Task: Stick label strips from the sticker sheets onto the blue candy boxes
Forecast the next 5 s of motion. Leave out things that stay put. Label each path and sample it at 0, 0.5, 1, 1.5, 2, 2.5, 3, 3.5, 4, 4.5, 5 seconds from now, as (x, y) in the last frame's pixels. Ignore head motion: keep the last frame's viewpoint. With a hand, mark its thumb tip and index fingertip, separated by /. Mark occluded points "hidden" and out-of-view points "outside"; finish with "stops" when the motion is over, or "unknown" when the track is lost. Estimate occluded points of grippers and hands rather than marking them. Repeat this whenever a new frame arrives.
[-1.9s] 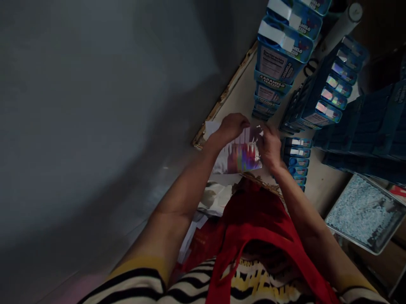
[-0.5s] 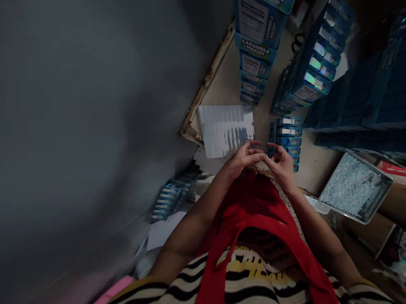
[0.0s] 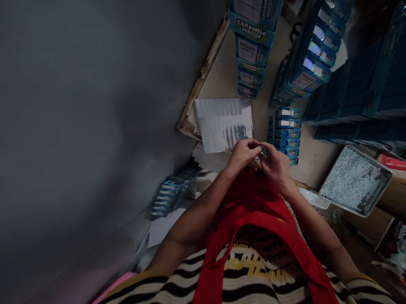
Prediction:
shiny label strip: (263, 152) (265, 152) (269, 152) (273, 157) (280, 150) (284, 134) stops
shiny label strip: hidden hidden hidden hidden (286, 173) (290, 149) (289, 148) (292, 146) (297, 144) (284, 148) (283, 144)
left hand: (260, 149)/(262, 147) (257, 143)/(256, 144) (266, 153)/(263, 155) (270, 162)/(271, 157) (279, 155)/(274, 151) (285, 132)/(275, 139) (281, 132)/(274, 138) (279, 132)/(274, 136) (280, 134)/(275, 138) (283, 146)/(274, 150) (277, 142)/(274, 146)
right hand: (261, 154)/(259, 143) (259, 165)/(261, 157) (271, 159)/(271, 149) (274, 156)/(277, 160) (283, 150)/(289, 157) (292, 131)/(292, 137) (291, 131)/(290, 136) (289, 131)/(301, 138) (300, 122)/(310, 135) (287, 143)/(296, 137) (290, 141)/(301, 135)

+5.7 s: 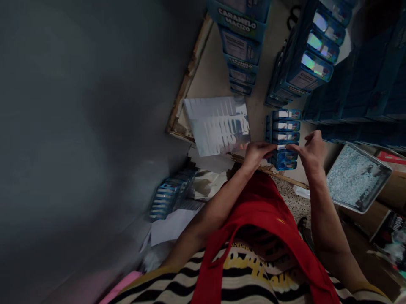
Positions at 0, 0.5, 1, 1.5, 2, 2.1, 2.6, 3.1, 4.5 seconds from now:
holographic sticker sheet: (218, 125) (213, 124) (222, 135) (221, 149) (219, 137) (218, 135) (216, 130) stops
shiny label strip: hidden hidden hidden hidden (244, 138) (248, 143) (261, 158) (278, 166) (282, 155)
shiny label strip: hidden hidden hidden hidden hidden hidden (269, 176) (283, 181) hidden
left hand: (278, 143)/(272, 147) (248, 116)/(241, 110) (234, 108)/(236, 108) (228, 118)/(230, 120) (228, 113)/(232, 111) (231, 109)/(232, 105) (257, 155)/(254, 154) (272, 165)/(271, 165) (272, 152)/(265, 149)
right hand: (286, 141)/(303, 139) (294, 141)/(298, 141) (257, 131)/(253, 122) (239, 124)/(230, 113) (248, 140)/(249, 142) (252, 142)/(254, 145) (265, 157)/(268, 161) (286, 165)/(285, 167) unknown

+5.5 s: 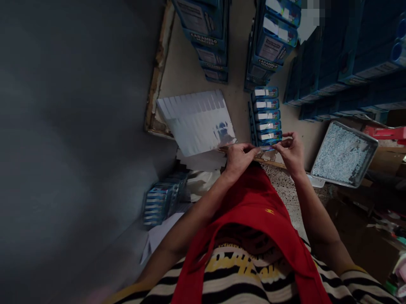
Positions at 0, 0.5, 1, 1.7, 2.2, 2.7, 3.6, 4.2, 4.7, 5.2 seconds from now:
holographic sticker sheet: (197, 122) (197, 122) (197, 122) (197, 122) (197, 122) (197, 122) (202, 123) (200, 128) (204, 132) (200, 142)
pack of blue candy boxes: (266, 117) (266, 117) (266, 117) (269, 122) (309, 46) outside stops
left hand: (260, 148)/(258, 152) (260, 147)/(258, 151) (262, 145)/(257, 150) (264, 119)/(264, 114) (280, 49)/(273, 31) outside (176, 122)/(163, 118) (180, 133)/(173, 125) (180, 131)/(179, 127) (190, 136)/(198, 123)
right hand: (273, 142)/(283, 137) (271, 140)/(281, 136) (271, 140)/(285, 137) (283, 121)/(274, 114) (354, 58)/(340, 27) outside (228, 112)/(225, 108) (225, 122)/(221, 112) (228, 123)/(230, 122) (228, 115)/(236, 119)

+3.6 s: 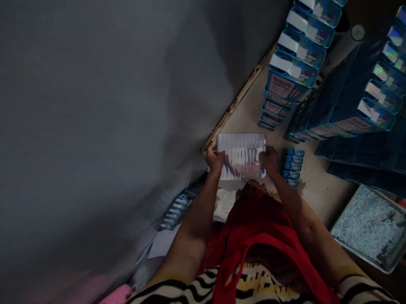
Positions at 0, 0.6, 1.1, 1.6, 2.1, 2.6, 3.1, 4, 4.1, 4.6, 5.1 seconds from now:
holographic sticker sheet: (241, 156) (242, 165) (243, 169) (240, 180) (245, 179) (251, 179) (252, 175) (243, 174) (242, 175) (238, 172) (245, 166)
left hand: (223, 152)/(215, 146) (228, 167)/(224, 158) (228, 165)/(227, 161) (236, 175)/(244, 164) (230, 158)/(235, 152) (249, 164)/(247, 165) (244, 163)/(243, 155) (236, 158)/(232, 158) (235, 159)/(230, 160) unknown
right hand: (264, 153)/(263, 148) (263, 166)/(261, 155) (265, 166)/(266, 164) (269, 164)/(273, 167) (273, 165)/(277, 164) (274, 169)/(276, 169) (259, 160)/(257, 162) (252, 163)/(253, 167) (256, 162)/(257, 166) (261, 164)/(268, 170) (264, 152)/(262, 149)

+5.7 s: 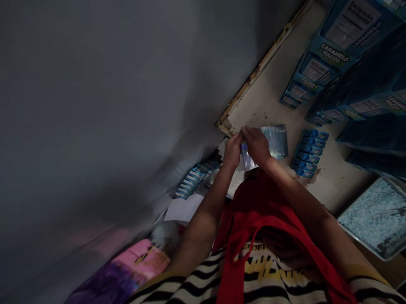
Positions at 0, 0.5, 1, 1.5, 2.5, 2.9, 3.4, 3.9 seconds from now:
holographic sticker sheet: (268, 144) (267, 145) (262, 135) (258, 126) stops
shiny label strip: hidden hidden (293, 152) (316, 147) (313, 134) stops
shiny label strip: hidden hidden (298, 175) (320, 163) (315, 146) (314, 147) (317, 145) (324, 143)
right hand: (246, 137)/(239, 130) (246, 142)/(245, 142) (297, 156)/(295, 158) (318, 149)/(316, 152) (319, 134)/(315, 138) (318, 134)/(316, 138) (321, 134)/(325, 137) unknown

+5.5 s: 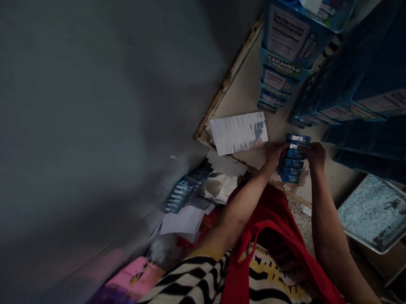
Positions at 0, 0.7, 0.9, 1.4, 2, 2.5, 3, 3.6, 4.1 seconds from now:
holographic sticker sheet: (239, 133) (245, 138) (244, 141) (250, 146) (251, 138) (246, 137) stops
shiny label strip: hidden hidden hidden hidden (242, 153) (267, 161) (288, 163) (290, 154) (291, 154)

